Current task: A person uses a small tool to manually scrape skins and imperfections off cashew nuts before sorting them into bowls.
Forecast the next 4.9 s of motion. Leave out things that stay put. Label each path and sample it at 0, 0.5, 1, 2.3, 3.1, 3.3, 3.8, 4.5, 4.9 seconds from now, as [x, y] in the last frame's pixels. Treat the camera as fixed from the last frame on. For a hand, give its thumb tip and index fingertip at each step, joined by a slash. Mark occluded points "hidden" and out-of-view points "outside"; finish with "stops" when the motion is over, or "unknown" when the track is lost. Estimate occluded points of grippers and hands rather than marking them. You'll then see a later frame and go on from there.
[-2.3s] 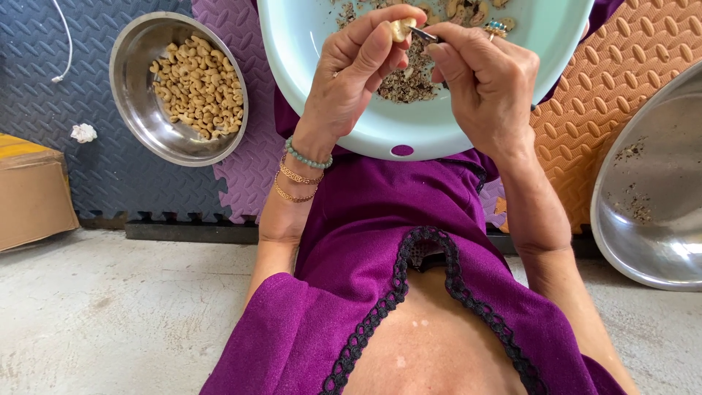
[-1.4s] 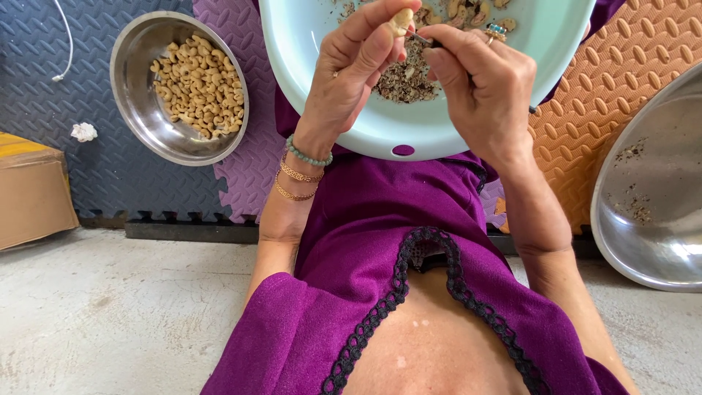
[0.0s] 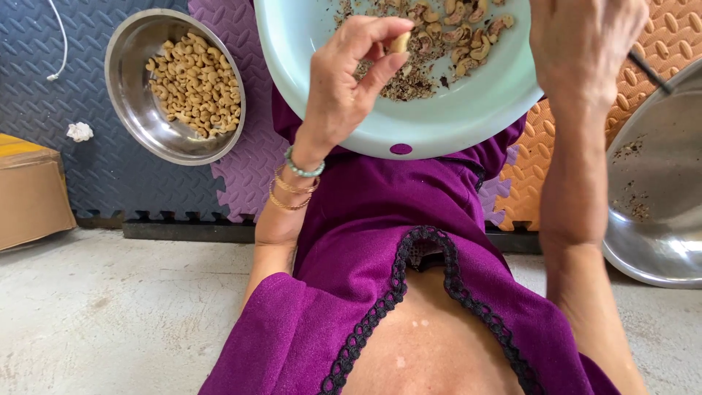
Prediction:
small black-handled knife: hidden hidden [582, 27] [472, 79] [473, 85] [479, 85] [481, 82] [486, 84] [490, 86]
left hand: [404, 55]/[406, 30] [177, 76]/[130, 50] [409, 93]/[416, 68] [402, 89]/[397, 43] [403, 92]/[404, 49] [401, 95]/[401, 48] [400, 87]/[397, 42] [399, 84]/[400, 45] [404, 72]/[410, 42]

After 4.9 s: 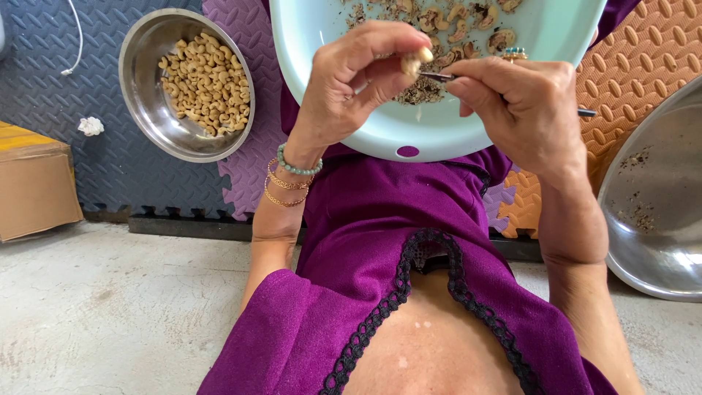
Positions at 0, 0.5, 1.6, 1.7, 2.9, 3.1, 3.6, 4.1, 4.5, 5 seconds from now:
small black-handled knife: [499, 92] [503, 84] [493, 88] [491, 83] [483, 82] [480, 83] stops
left hand: [415, 76]/[422, 46] [416, 78]/[418, 40] [415, 72]/[419, 37] [416, 72]/[416, 35] [411, 75]/[418, 37] [414, 77]/[414, 35] [414, 77]/[413, 37] [408, 68]/[404, 36] stops
right hand: [448, 81]/[447, 73] [453, 68]/[450, 51] [449, 67]/[439, 58] [447, 71]/[445, 55] [448, 59]/[438, 44] [443, 64]/[435, 46] [441, 61]/[442, 42] [439, 72]/[440, 52] stops

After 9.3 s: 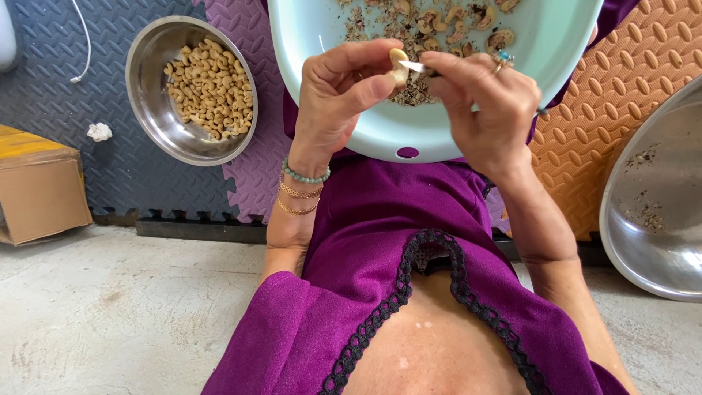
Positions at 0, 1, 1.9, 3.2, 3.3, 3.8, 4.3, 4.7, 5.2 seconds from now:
small black-handled knife: [467, 87] [475, 88] [467, 93] [469, 78] [468, 78] [470, 71] [475, 68] [474, 80] [471, 85]
curved cashew nut: [398, 66] [397, 68] [398, 52] [406, 66] [409, 70] [413, 74] [405, 61] [401, 56] [397, 48]
left hand: [393, 81]/[394, 46] [392, 81]/[393, 49] [393, 69]/[387, 37] [389, 63]/[398, 46] [395, 70]/[401, 58] [404, 77]/[412, 59] [390, 70]/[400, 45] [394, 78]/[398, 38] [386, 64]/[389, 33]
right hand: [431, 73]/[429, 59] [423, 76]/[425, 57] [432, 78]/[430, 61] [411, 67]/[419, 50] [414, 69]/[420, 52] [420, 63]/[432, 52] [419, 60]/[433, 43] [429, 60]/[424, 33] [426, 70]/[426, 44]

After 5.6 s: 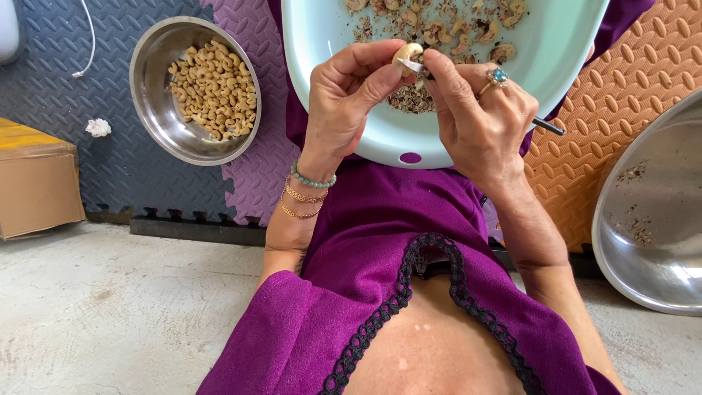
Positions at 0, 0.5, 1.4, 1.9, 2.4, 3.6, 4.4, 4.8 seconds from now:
small black-handled knife: [476, 94] [465, 76] [464, 85] [465, 83] [464, 92] stops
left hand: [398, 73]/[400, 45] [398, 77]/[405, 45] [398, 71]/[409, 34] [402, 70]/[408, 37] [397, 70]/[406, 38] [393, 64]/[407, 35] [399, 66]/[410, 37] [399, 66]/[412, 37]
right hand: [430, 78]/[433, 54] [427, 66]/[437, 41] [444, 71]/[433, 57] [442, 68]/[432, 60] [433, 75]/[423, 68] [440, 69]/[431, 57] [433, 72]/[425, 63] [436, 73]/[429, 58]

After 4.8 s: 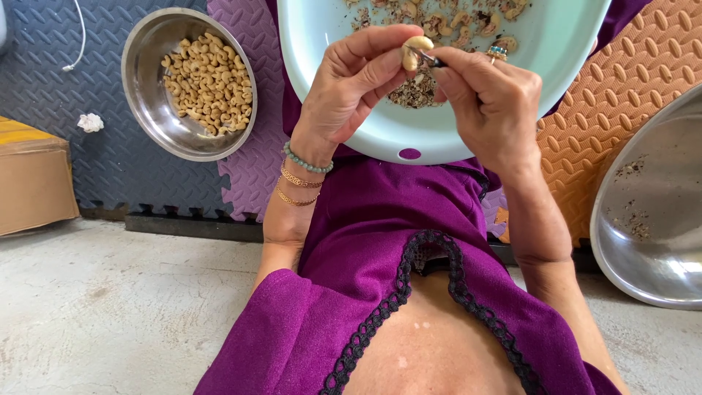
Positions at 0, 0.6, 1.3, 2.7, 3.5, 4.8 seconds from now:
small black-handled knife: [469, 84] [483, 87] [501, 62] hidden [490, 76] [481, 106]
cashew nut with brown skin: hidden hidden hidden hidden [419, 64] [408, 78]
left hand: [399, 60]/[413, 30] [405, 60]/[412, 29] [402, 57]/[406, 29] [270, 47]/[268, 23] [421, 88]/[419, 42] [417, 104]/[410, 59]
right hand: [437, 67]/[430, 52] [441, 66]/[442, 47] [466, 39]/[481, 19] unknown

